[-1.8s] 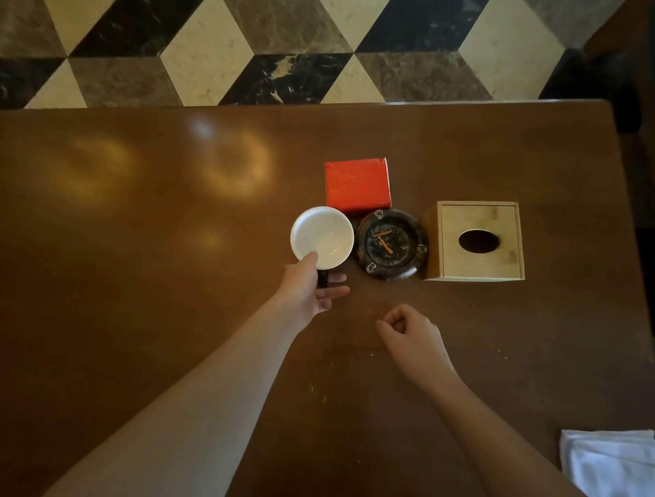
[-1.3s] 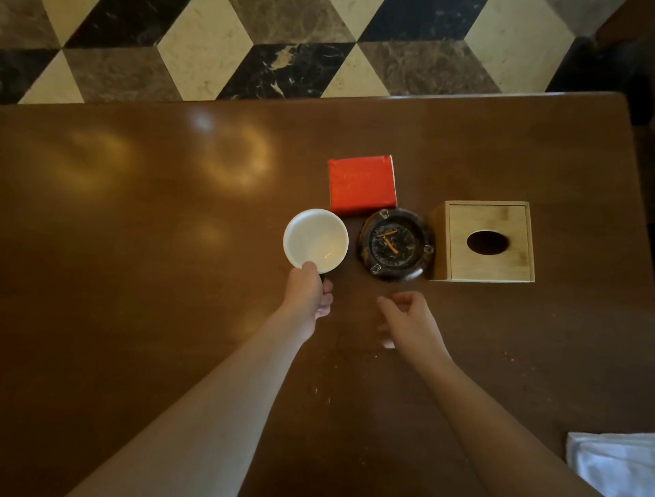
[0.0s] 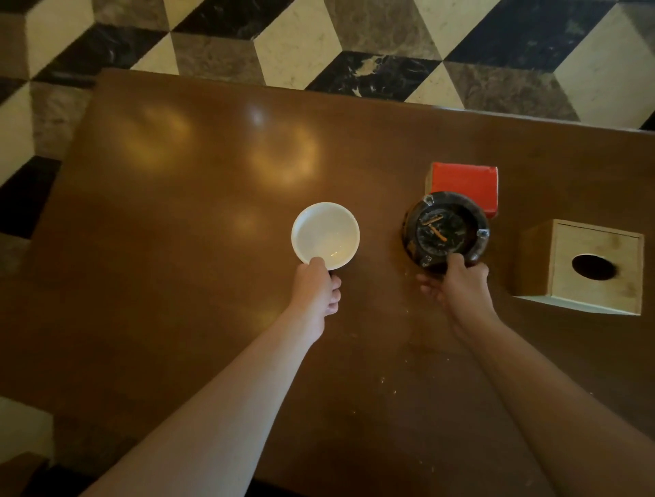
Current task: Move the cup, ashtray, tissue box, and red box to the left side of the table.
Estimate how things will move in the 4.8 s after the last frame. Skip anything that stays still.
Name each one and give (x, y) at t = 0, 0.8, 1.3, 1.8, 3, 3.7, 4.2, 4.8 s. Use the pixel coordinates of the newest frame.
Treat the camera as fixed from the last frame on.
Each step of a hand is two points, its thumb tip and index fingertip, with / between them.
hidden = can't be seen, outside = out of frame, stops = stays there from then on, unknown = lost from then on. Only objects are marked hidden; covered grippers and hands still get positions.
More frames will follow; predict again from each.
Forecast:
black mug with white interior: (325, 237) (98, 252) (58, 231) (59, 206) (54, 208) stops
round dark ashtray: (445, 232) (209, 222) (139, 196) (123, 169) (83, 163) stops
left hand: (322, 269)/(330, 264) (89, 275)/(99, 270) (39, 251)/(50, 247) (42, 228)/(51, 223) (30, 222)/(28, 231) (147, 253)/(145, 242) (272, 279)/(262, 243) (441, 228)/(437, 168)
right hand: (451, 257)/(463, 256) (207, 236)/(232, 232) (136, 205)/(154, 202) (116, 177)/(138, 179) (78, 169)/(111, 182) (178, 230)/(189, 220) (318, 270)/(338, 242) (514, 291)/(545, 270)

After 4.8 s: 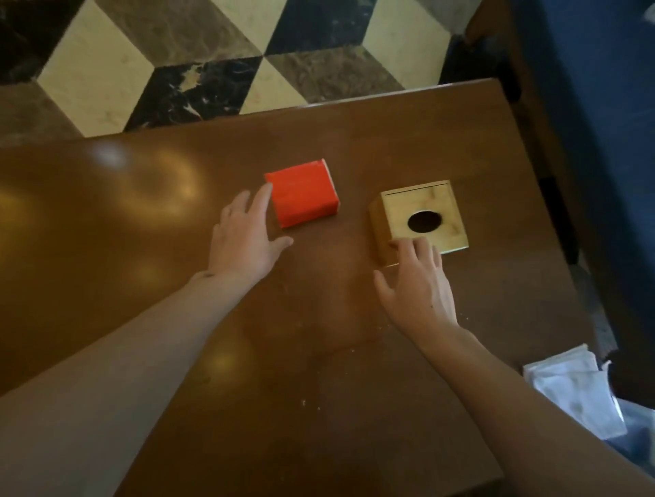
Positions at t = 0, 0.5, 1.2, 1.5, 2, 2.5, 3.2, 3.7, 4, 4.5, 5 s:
small red box: (302, 194) (308, 191) (245, 216) (136, 248) outside outside outside outside outside outside outside
wooden tissue box: (421, 221) (421, 220) (404, 223) (295, 223) (39, 305) outside outside outside outside outside outside
left hand: (294, 237)/(266, 180) (317, 220)/(304, 156) (249, 253)/(210, 201) (149, 290)/(85, 245) outside outside outside outside outside outside outside
right hand: (377, 269)/(393, 240) (396, 256)/(417, 223) (392, 256)/(394, 221) (282, 264)/(281, 225) (25, 360)/(21, 322) outside outside outside outside outside (1, 354)/outside

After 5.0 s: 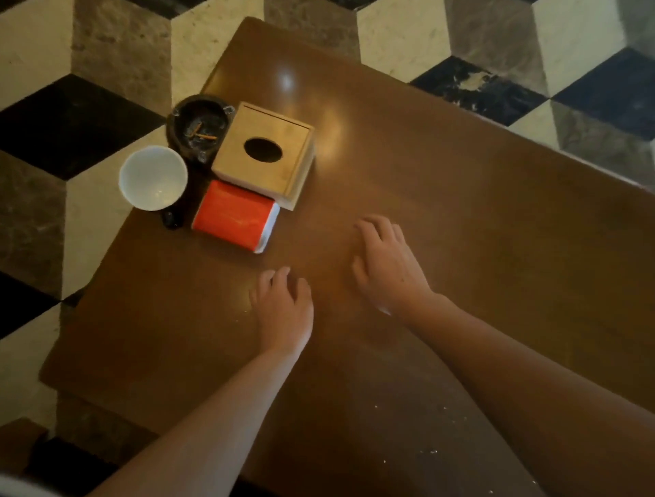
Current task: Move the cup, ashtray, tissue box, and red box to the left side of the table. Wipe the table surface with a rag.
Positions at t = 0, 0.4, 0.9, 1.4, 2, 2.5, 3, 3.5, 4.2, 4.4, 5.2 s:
left hand: (303, 278)/(290, 266) (412, 329)/(404, 301) (570, 438)/(556, 418) outside outside outside outside outside outside outside outside
right hand: (363, 257)/(364, 223) (503, 346)/(514, 314) outside outside outside outside outside outside outside outside outside

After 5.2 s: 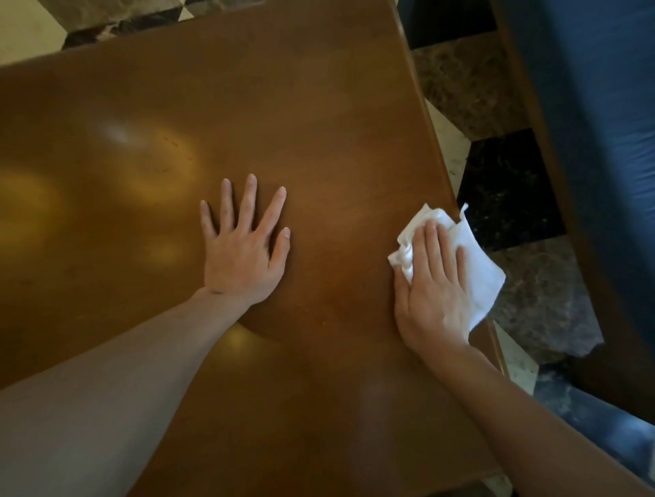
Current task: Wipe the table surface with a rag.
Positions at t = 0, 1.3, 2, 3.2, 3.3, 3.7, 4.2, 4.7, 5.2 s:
white folded rag: (447, 266) (375, 231) (332, 185) (340, 227) (323, 211) (259, 159) (165, 176) (169, 139) (187, 208)
left hand: (288, 225)/(277, 188) (284, 225)/(276, 187) (281, 225)/(277, 188) (150, 219)/(120, 189) (138, 216)/(99, 193) (139, 219)/(101, 198) (132, 226)/(102, 198) (132, 225)/(102, 194) (31, 234)/(31, 205)
right hand: (402, 261)/(424, 224) (338, 264)/(336, 222) (300, 204)/(304, 165) (313, 258)/(313, 216) (293, 241)/(295, 200) (232, 187)/(239, 148) (142, 206)/(144, 177) (147, 170)/(145, 135) (172, 246)/(160, 207)

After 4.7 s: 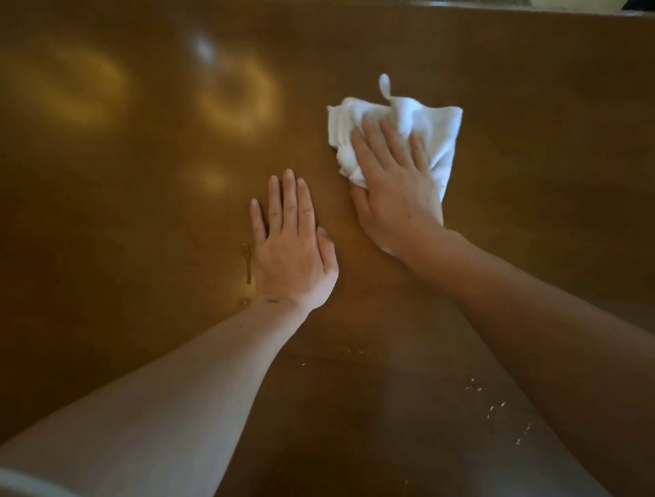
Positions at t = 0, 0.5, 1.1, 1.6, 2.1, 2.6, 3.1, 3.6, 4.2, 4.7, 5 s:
white folded rag: (395, 149) (396, 238) (307, 201) (211, 254) (279, 222) (220, 276) (348, 251) (569, 313) outside outside (587, 373)
left hand: (318, 226)/(295, 181) (242, 219)/(238, 178) (125, 262)/(120, 223) (118, 261)/(119, 224) (117, 263)/(119, 224) (118, 262)/(117, 224) (247, 255)/(262, 216) (390, 284)/(392, 238) (486, 320)/(490, 273) (436, 284)/(464, 250) (448, 291)/(463, 251)
right hand: (360, 176)/(365, 132) (362, 271)/(359, 221) (275, 214)/(278, 175) (192, 292)/(176, 255) (252, 251)/(246, 205) (197, 319)/(181, 277) (326, 277)/(314, 236) (522, 326)/(531, 281) (598, 467)/(636, 431) outside (530, 382)/(556, 339)

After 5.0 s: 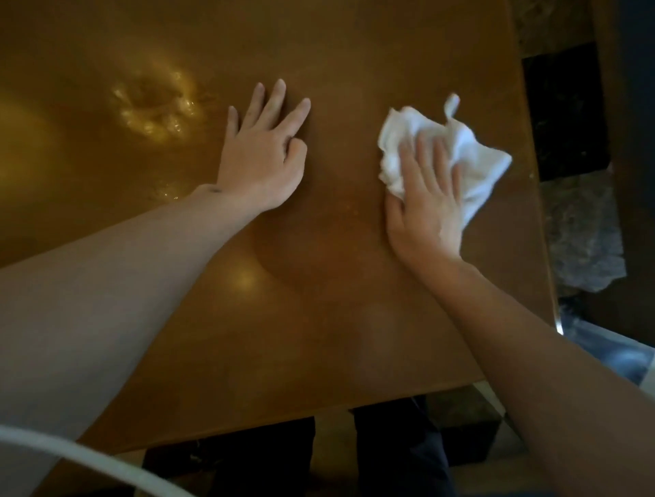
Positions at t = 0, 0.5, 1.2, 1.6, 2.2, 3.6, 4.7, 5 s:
white folded rag: (441, 165) (421, 316) (425, 190) (366, 241) (361, 278) (283, 323) (298, 212) (174, 228)
left hand: (295, 132)/(304, 95) (302, 145)/(302, 112) (308, 140)/(309, 114) (251, 255)/(247, 212) (169, 403)/(133, 377) (94, 388)/(56, 361) (91, 375)/(58, 345) (91, 374)/(62, 344)
right hand: (400, 195)/(412, 148) (397, 349)/(386, 301) (391, 217)/(393, 169) (344, 277)/(329, 234) (331, 305)/(324, 260) (275, 361)/(249, 316) (281, 235)/(268, 186) (163, 256)/(129, 217)

